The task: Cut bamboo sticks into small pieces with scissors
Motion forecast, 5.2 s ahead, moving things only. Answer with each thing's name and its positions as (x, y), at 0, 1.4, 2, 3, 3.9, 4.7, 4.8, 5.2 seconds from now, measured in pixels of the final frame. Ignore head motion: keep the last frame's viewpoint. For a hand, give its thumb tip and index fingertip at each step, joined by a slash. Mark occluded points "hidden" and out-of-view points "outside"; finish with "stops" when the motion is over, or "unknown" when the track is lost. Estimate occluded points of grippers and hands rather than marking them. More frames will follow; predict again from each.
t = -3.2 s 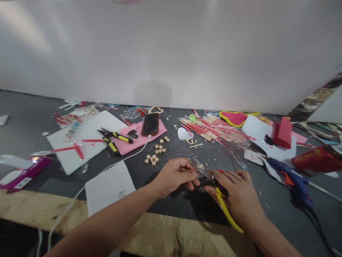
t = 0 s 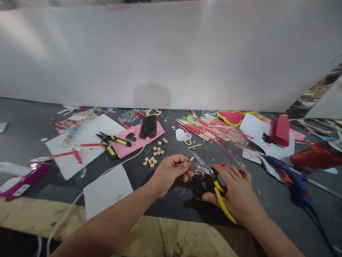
yellow and red handled scissors: (215, 181) (213, 186) (213, 186) (213, 187) (215, 188) (214, 194) (214, 190) (214, 189)
short bamboo stick: (190, 161) (193, 169) (194, 169) (193, 170) (195, 169) (191, 178) (192, 172) (193, 170)
left hand: (191, 164)/(190, 166) (196, 171)/(196, 173) (191, 173)/(194, 178) (193, 174)/(197, 180) (197, 174)/(195, 172) (195, 180)/(192, 182) (195, 174)/(193, 178) (194, 175)/(193, 174)
right hand: (206, 192)/(210, 167) (204, 188)/(206, 172) (205, 186)/(207, 171) (206, 187)/(207, 172) (208, 184)/(209, 174) (207, 188)/(204, 177) (208, 185)/(207, 175) (209, 184)/(208, 175)

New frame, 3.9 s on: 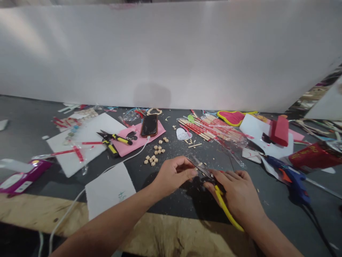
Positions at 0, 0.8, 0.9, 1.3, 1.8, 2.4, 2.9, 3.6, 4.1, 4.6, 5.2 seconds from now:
short bamboo stick: (196, 167) (192, 176) (193, 170) (194, 168) (193, 169) (193, 169) (195, 167) (191, 167) (191, 166) (189, 161) (191, 164)
left hand: (198, 172)/(196, 170) (196, 177)/(193, 180) (196, 172)/(194, 176) (195, 173)/(194, 173) (196, 172)/(195, 175) (195, 173)/(193, 176) (198, 171)/(194, 172) (193, 168)/(192, 173) (194, 168)/(190, 172) (191, 162)/(190, 167) (195, 166)/(195, 169)
right hand: (209, 182)/(209, 172) (208, 186)/(205, 175) (209, 183)/(207, 173) (209, 182)/(209, 174) (208, 185)/(208, 176) (208, 185)/(208, 177) (210, 182)/(210, 174) (209, 184)/(209, 178) (208, 184)/(209, 179) (206, 192)/(208, 171) (204, 194)/(207, 170)

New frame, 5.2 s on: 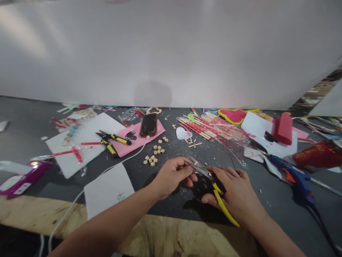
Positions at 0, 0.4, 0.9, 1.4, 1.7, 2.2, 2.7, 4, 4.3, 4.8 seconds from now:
yellow and red handled scissors: (214, 183) (214, 183) (215, 187) (216, 188) (217, 191) (216, 188) (217, 190) (217, 184) stops
short bamboo stick: (191, 165) (192, 167) (193, 168) (194, 170) (192, 174) (193, 169) (192, 171) (191, 161) (192, 164) (194, 166)
left hand: (195, 167)/(195, 170) (195, 166)/(196, 170) (196, 169)/(197, 174) (196, 173)/(194, 177) (196, 177)/(192, 181) (195, 173)/(192, 174) (194, 172)/(192, 178) (192, 163)/(191, 169) (195, 167)/(194, 170) (196, 169)/(197, 167)
right hand: (205, 196)/(208, 171) (204, 197)/(207, 171) (209, 186)/(209, 174) (209, 187)/(209, 176) (208, 189)/(209, 178) (208, 186)/(211, 178) (209, 188)/(210, 179) (208, 195)/(210, 173) (206, 195)/(209, 170) (207, 192)/(209, 171)

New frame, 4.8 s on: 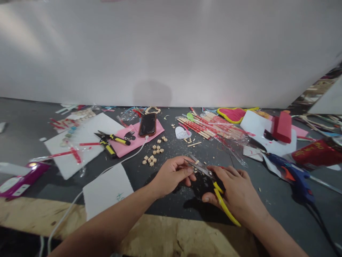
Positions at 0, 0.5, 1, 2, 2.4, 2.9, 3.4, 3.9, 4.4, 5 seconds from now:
yellow and red handled scissors: (214, 181) (214, 183) (215, 187) (216, 188) (217, 189) (216, 187) (217, 188) (217, 187) (216, 184) (215, 182)
left hand: (194, 168)/(196, 166) (196, 172)/(196, 171) (193, 172)/(194, 174) (194, 172)/(191, 176) (193, 169)/(192, 176) (193, 170)/(190, 174) (191, 167)/(191, 174) (192, 168)/(189, 173) (188, 163)/(190, 167) (191, 164)/(192, 165)
right hand: (206, 191)/(208, 170) (207, 188)/(208, 169) (207, 188)/(209, 173) (208, 187)/(211, 177) (208, 188)/(211, 179) (208, 187)/(211, 179) (209, 187)/(211, 179) (209, 186)/(212, 179) (207, 192)/(209, 173) (206, 193)/(208, 170)

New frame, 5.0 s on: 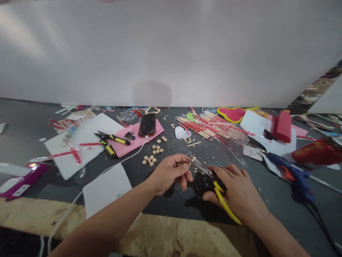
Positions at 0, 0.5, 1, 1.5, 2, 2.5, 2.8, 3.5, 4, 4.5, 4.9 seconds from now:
short bamboo stick: (190, 163) (191, 164) (191, 165) (193, 167) (193, 167) (192, 166) (192, 166) (192, 167) (193, 166) (192, 169) (195, 172)
left hand: (190, 164)/(192, 165) (193, 166)/(194, 165) (193, 166)/(194, 166) (195, 169)/(195, 167) (195, 170)/(195, 168) (194, 169)/(194, 168) (195, 170)/(194, 172) (193, 171)/(193, 175) (195, 173)/(193, 172) (193, 172)/(194, 179) (197, 177)/(198, 185)
right hand: (206, 193)/(208, 169) (207, 191)/(208, 169) (206, 191)/(208, 169) (206, 187)/(213, 164) (208, 185)/(220, 179) (209, 184)/(218, 177) (209, 184)/(218, 181) (208, 187)/(218, 185) (210, 187)/(217, 183) (206, 189)/(216, 174) (209, 184)/(217, 177)

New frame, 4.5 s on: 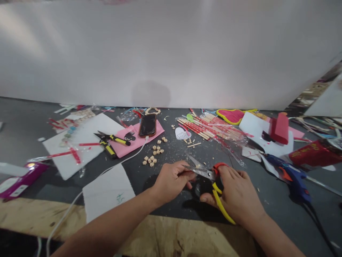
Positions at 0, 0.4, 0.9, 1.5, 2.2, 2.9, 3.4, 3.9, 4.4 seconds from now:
left hand: (194, 173)/(194, 180) (197, 177)/(199, 185) (198, 178)/(195, 182) (195, 174)/(194, 178) (198, 175)/(198, 183) (196, 172)/(198, 178) (199, 177)/(198, 184) (197, 175)/(198, 182) (197, 170)/(199, 178)
right hand: (206, 189)/(216, 175) (209, 184)/(217, 177) (208, 186)/(218, 183) (205, 188)/(216, 179) (209, 185)/(217, 181) (208, 184)/(216, 176) (209, 183)/(216, 177) (209, 185)/(218, 182) (209, 184)/(217, 176)

